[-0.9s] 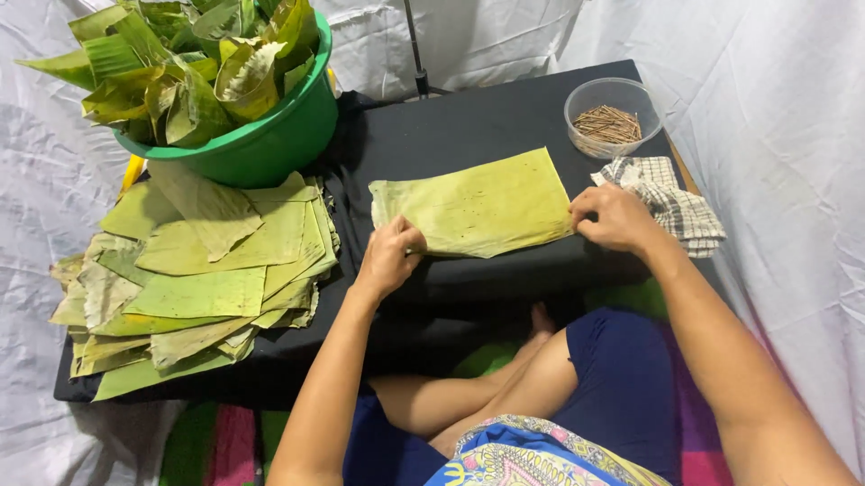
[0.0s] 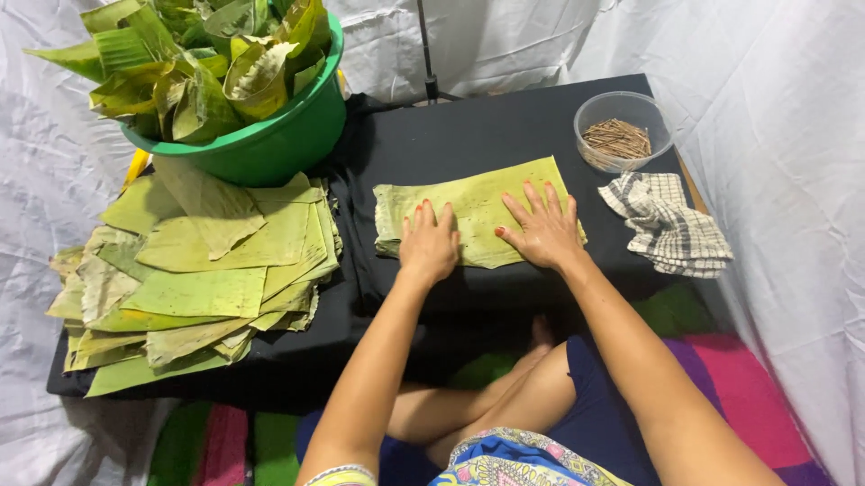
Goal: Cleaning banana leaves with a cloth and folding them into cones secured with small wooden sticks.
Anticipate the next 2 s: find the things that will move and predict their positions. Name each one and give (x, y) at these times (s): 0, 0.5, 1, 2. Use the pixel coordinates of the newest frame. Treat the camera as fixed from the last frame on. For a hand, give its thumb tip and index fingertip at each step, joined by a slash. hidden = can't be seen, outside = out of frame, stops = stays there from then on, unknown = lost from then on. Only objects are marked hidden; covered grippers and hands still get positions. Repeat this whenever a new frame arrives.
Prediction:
left hand: (456, 232)/(448, 205) (477, 265)/(461, 247) (429, 267)/(440, 249) (441, 188)/(456, 190)
right hand: (498, 228)/(505, 199) (527, 205)/(547, 169) (535, 198)/(542, 183) (565, 180)/(549, 177)

